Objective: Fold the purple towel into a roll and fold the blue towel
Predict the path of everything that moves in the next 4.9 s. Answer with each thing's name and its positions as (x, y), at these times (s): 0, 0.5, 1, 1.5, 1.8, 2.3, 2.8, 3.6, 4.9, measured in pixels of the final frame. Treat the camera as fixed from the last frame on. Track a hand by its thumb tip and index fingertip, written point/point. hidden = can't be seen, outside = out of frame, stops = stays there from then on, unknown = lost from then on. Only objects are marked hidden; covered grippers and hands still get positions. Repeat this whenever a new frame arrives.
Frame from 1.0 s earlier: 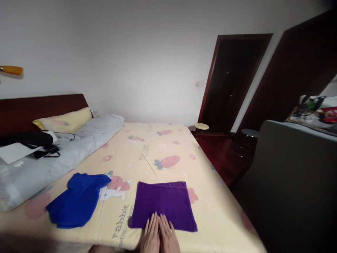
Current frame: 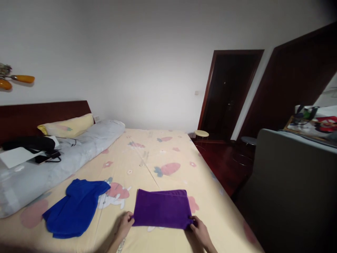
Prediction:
purple towel: (162, 209) (163, 207) (164, 208) (162, 209) (161, 227) (161, 220) stops
left hand: (131, 220)/(134, 218) (153, 229)/(158, 213) (138, 227)/(142, 212) (131, 226)/(141, 215) (125, 248)/(136, 236) (130, 227)/(133, 222) (155, 237)/(161, 222) (128, 233)/(137, 223) (139, 226)/(142, 209)
right hand: (193, 224)/(189, 220) (167, 231)/(165, 217) (183, 232)/(181, 217) (185, 227)/(180, 219) (193, 252)/(185, 241) (188, 231)/(187, 223) (164, 241)/(160, 225) (189, 233)/(181, 224) (181, 225)/(180, 210)

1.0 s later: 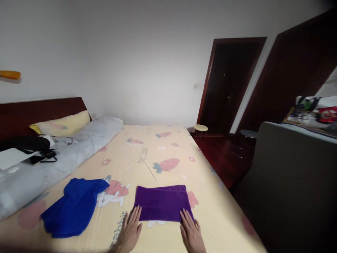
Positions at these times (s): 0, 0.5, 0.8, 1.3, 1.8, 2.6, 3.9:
purple towel: (163, 204) (162, 205) (160, 223) (160, 216) stops
left hand: (137, 224)/(141, 209) (131, 223)/(140, 212) (126, 245)/(135, 232) (129, 224)/(133, 219) (155, 233)/(160, 218) (127, 230)/(137, 220) (138, 223)/(141, 206)
right hand: (182, 226)/(180, 212) (185, 222)/(179, 214) (192, 246)/(184, 235) (187, 226)/(187, 218) (164, 236)/(160, 221) (188, 227)/(180, 220) (180, 220)/(179, 206)

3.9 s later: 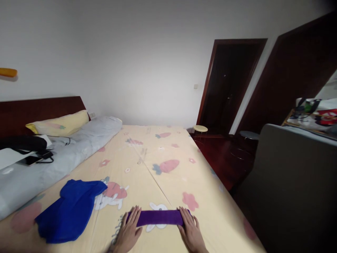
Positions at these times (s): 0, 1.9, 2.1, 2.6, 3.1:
purple towel: (160, 217) (186, 200) (204, 171) (221, 176) (219, 157)
left hand: (137, 227)/(141, 209) outside/(158, 223) outside/(159, 223) unknown
right hand: (180, 224)/(179, 209) (193, 174)/(186, 166) (208, 152)/(202, 146) (216, 158)/(217, 154) (230, 148)/(222, 143)

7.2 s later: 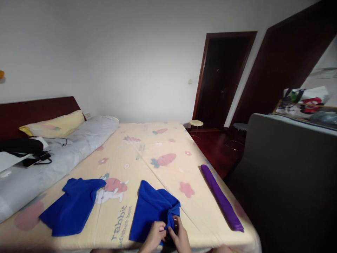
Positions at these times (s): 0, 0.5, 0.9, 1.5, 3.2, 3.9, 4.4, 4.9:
blue towel: (154, 210) (160, 213) (164, 213) (159, 196) (158, 206) stops
left hand: (171, 232)/(166, 234) (152, 212)/(150, 212) (112, 196)/(114, 192) (108, 184)/(106, 183) (95, 226)/(91, 230) (158, 211)/(159, 199) (112, 220)/(111, 211) (154, 207)/(156, 196)
right hand: (168, 227)/(169, 219) (185, 220)/(183, 221) (217, 203)/(213, 203) unknown

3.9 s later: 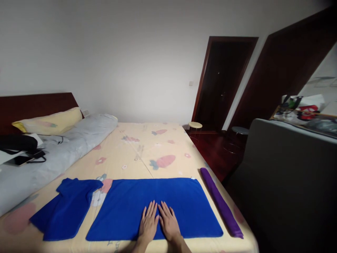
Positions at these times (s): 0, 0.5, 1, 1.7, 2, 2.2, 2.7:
left hand: (156, 215)/(158, 202) (108, 224)/(108, 213) (152, 210)/(154, 199) (139, 205)/(141, 194) (147, 196)/(148, 187) (132, 190)/(130, 183) (126, 184)/(123, 178)
right hand: (159, 216)/(158, 204) (203, 223)/(205, 210) (160, 212)/(158, 200) (164, 210)/(164, 197) (159, 198)/(158, 189) (177, 190)/(178, 182) (184, 186)/(187, 179)

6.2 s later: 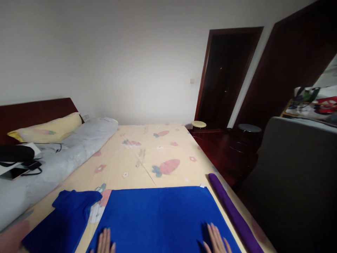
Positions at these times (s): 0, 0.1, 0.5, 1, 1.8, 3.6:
blue towel: (161, 221) (161, 221) (161, 221) (161, 221) (161, 221) (159, 200)

